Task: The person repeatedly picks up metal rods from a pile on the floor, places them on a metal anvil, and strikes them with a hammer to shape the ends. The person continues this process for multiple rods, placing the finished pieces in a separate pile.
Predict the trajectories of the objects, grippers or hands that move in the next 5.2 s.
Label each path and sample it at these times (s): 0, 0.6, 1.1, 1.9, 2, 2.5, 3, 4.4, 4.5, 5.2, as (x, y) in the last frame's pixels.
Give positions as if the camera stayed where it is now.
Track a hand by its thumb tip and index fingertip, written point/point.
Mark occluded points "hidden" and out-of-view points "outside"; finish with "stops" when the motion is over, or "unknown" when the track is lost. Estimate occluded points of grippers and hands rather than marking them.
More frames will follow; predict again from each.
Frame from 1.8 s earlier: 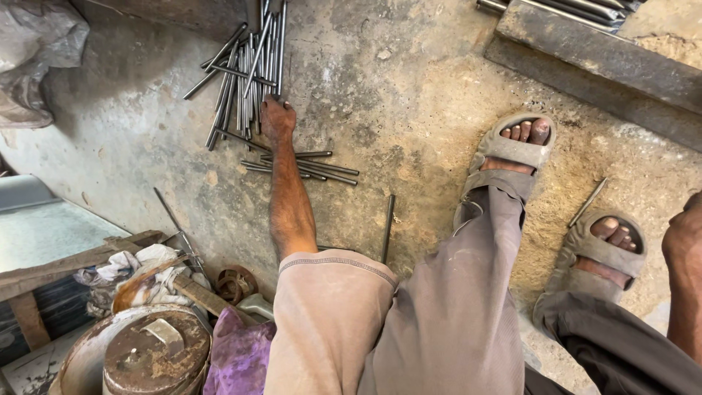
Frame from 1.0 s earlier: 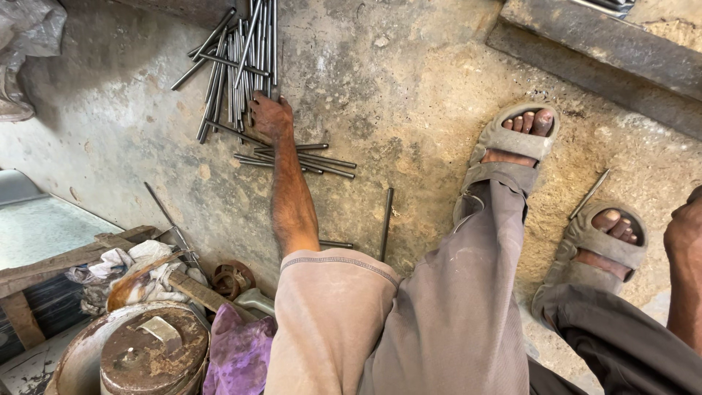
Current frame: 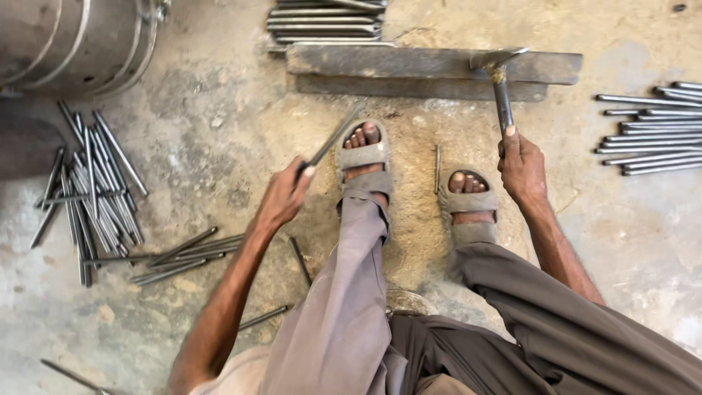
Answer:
hammer with dark handle: (501, 97) (508, 108) (661, 77) (513, 99) (545, 85) (510, 100) (506, 100) (546, 85) (579, 80) (495, 103)
steel rod: (327, 145) (426, 78) (429, 79) (428, 81) (428, 81) (428, 82) (430, 79) (429, 84) (427, 82) (434, 93)
left hand: (306, 172)/(307, 171) (385, 89)/(382, 84) (389, 90)/(382, 86) (390, 96)/(386, 87) (389, 99)/(385, 89) (388, 101)/(382, 91) (396, 91)/(385, 88) (399, 101)/(386, 98) (397, 99)/(381, 100) (399, 111)/(386, 112)
right hand: (511, 130)/(502, 157) (513, 146)/(504, 164) (629, 133)/(589, 133) (516, 135)/(512, 147) (538, 131)/(530, 143) (514, 141)/(512, 154) (510, 140)/(505, 155) (543, 128)/(531, 137) (549, 131)/(532, 132) (502, 135)/(501, 148)

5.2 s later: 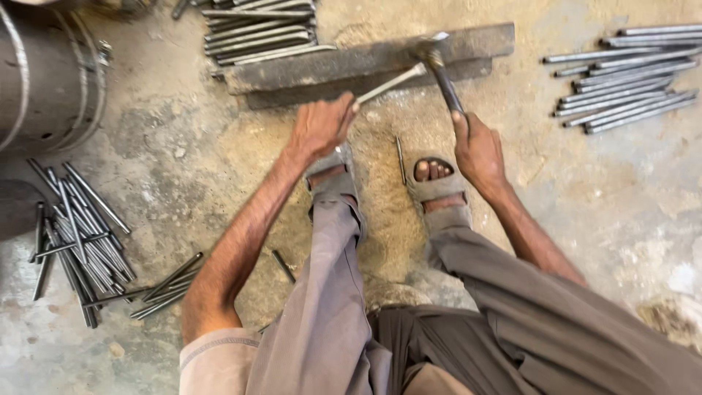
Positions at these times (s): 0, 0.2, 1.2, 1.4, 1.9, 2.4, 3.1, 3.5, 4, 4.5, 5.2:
hammer with dark handle: (445, 86) (455, 87) (440, 81) (457, 53) (468, 52) (463, 62) (456, 90) (458, 89) (462, 93) (482, 103) (485, 97)
steel rod: (384, 87) (357, 130) (373, 63) (374, 61) (379, 65) (380, 64) (355, 148) (301, 47) (269, 33) hidden hidden
left hand: (354, 110)/(344, 113) (345, 135)/(346, 133) (349, 76)/(333, 81) (351, 75)/(334, 79) (352, 76)/(336, 83) (358, 78)/(338, 85) (344, 148)/(344, 144) (283, 63)/(268, 71) (257, 33)/(224, 11) (144, 188)/(124, 193) (135, 224)/(102, 236)
right hand: (457, 116)/(461, 128) (462, 116)/(460, 129) (454, 111)/(460, 119) (481, 96)/(481, 103) (482, 89)/(479, 101) (473, 100)/(480, 111) (463, 125)/(467, 133) (463, 124)/(468, 136) (467, 127)/(473, 138) (488, 126)/(488, 143) (492, 137)/(494, 154)

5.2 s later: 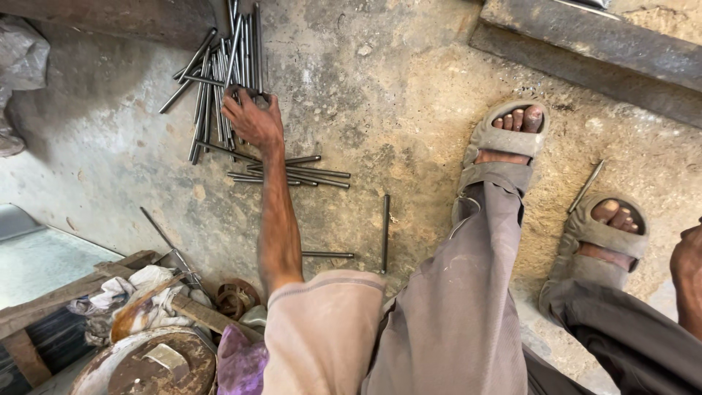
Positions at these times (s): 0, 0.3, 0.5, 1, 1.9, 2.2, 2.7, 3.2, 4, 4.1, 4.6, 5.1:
steel rod: (259, 50) (312, 83) (417, 79) (638, 18) (670, 64) (635, 83) (620, 77) (630, 72) (619, 71) (616, 68) (625, 70) (614, 68)
left hand: (273, 94)/(243, 90) (301, 85)/(289, 79) (418, 69)/(406, 50) (659, 14)/outside (595, 70)/(586, 53) (583, 89)/(572, 74) (575, 78)/(557, 76) (583, 74)/(561, 75) (572, 80)/(571, 58) (569, 79)/(570, 55) (576, 78)/(560, 64) (565, 74)/(552, 65)
right hand: (701, 214)/(680, 231) outside/(696, 230) outside/(697, 228) outside/(683, 214) outside/(669, 211) outside/(673, 212) outside/(685, 195) outside outside outside outside/(688, 187) outside

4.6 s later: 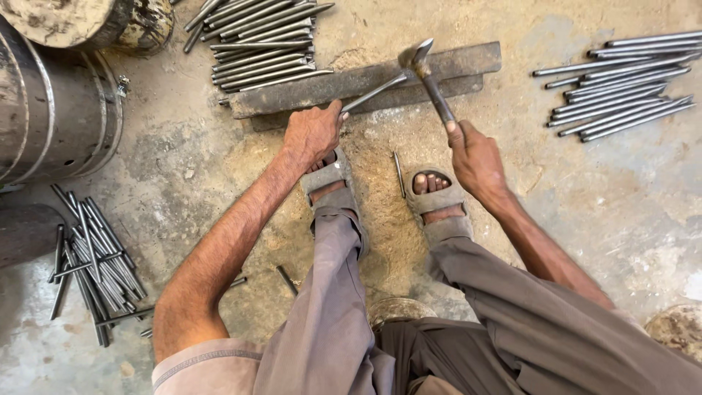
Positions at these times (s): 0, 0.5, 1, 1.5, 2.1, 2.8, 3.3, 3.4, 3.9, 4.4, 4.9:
hammer with dark handle: (433, 92) (443, 94) (429, 83) (432, 98) (432, 98) (434, 93) (437, 87) (459, 66) (443, 86) (423, 104) (424, 104)
steel rod: (371, 94) (365, 96) (368, 97) (374, 102) (367, 112) (367, 91) (366, 92) (366, 93) (367, 94) (354, 152) (355, 147)
left hand: (345, 115)/(332, 111) (340, 115)/(330, 113) (348, 118)/(332, 125) (347, 127)/(338, 124) (346, 137)/(339, 141) (347, 107)/(330, 111) (348, 109)/(329, 117) (348, 109)/(330, 117) (350, 109)/(331, 113) (347, 156)/(343, 154) (345, 156)/(340, 155)
right hand: (454, 127)/(453, 143) (459, 124)/(462, 137) (450, 118)/(452, 136) (446, 124)/(451, 133) (445, 128)/(448, 143) (459, 127)/(460, 132) (459, 123)/(460, 130) (473, 116)/(466, 124) (451, 129)/(457, 120) (435, 133)/(443, 139) (436, 131)/(443, 142)

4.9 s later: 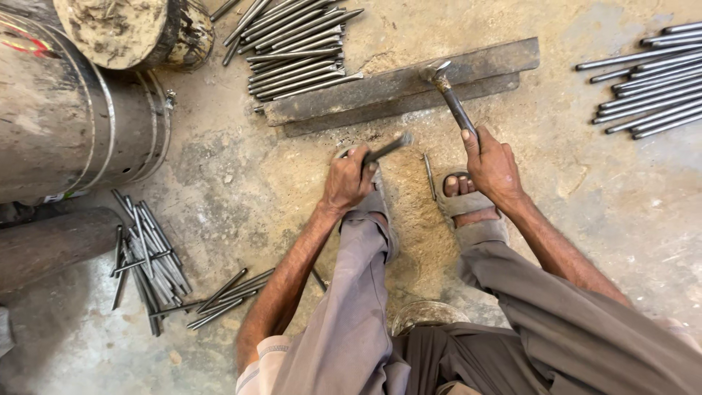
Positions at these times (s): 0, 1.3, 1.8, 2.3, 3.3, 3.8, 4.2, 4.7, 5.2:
hammer with dark handle: (454, 104) (464, 96) (453, 91) (456, 98) (466, 98) (473, 97) (479, 97) (486, 97) (484, 100)
steel rod: (384, 150) (396, 96) (396, 103) (380, 170) (300, 82) hidden hidden hidden hidden
steel rod: hidden hidden hidden hidden hidden (151, 236) (158, 228) (161, 242) (352, 123)
left hand: (374, 160)/(369, 158) (376, 113)/(364, 117) (379, 118)/(365, 119) (378, 172)/(377, 165) (286, 85)/(264, 74) (201, 232)/(174, 241) (184, 246)/(155, 243) (172, 259)/(172, 264) (312, 179)/(303, 183)
right hand: (467, 132)/(475, 142) (484, 125)/(490, 134) (469, 116)/(479, 127) (469, 127)/(475, 139) (477, 127)/(481, 133) (498, 133)/(500, 151) unknown

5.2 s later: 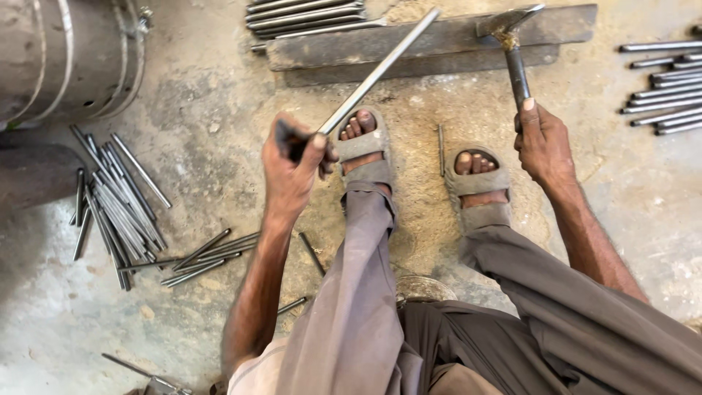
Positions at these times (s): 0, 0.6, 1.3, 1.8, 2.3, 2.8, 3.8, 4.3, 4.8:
hammer with dark handle: (516, 68) (538, 74) (500, 68) (503, 70) (515, 51) (498, 57) (506, 59) (504, 74) (522, 45)
steel rod: (375, 75) (418, 77) (406, 59) (422, 51) (414, 52) (417, 50) (414, 52) (418, 50) (423, 53)
left hand: (319, 137)/(307, 140) (359, 100)/(356, 91) (352, 85)/(359, 78) (383, 73)/(379, 69) (379, 72)/(371, 72) (384, 69)/(376, 67) (381, 71)/(372, 73) (387, 70)/(374, 68) (392, 71)/(379, 64)
right hand: (529, 102)/(519, 132) (548, 106)/(533, 139) (511, 102)/(507, 128) (514, 104)/(513, 130) (525, 95)/(512, 122) (511, 98)/(504, 107) (513, 101)/(512, 114) (513, 115)/(513, 131) (538, 94)/(526, 112)

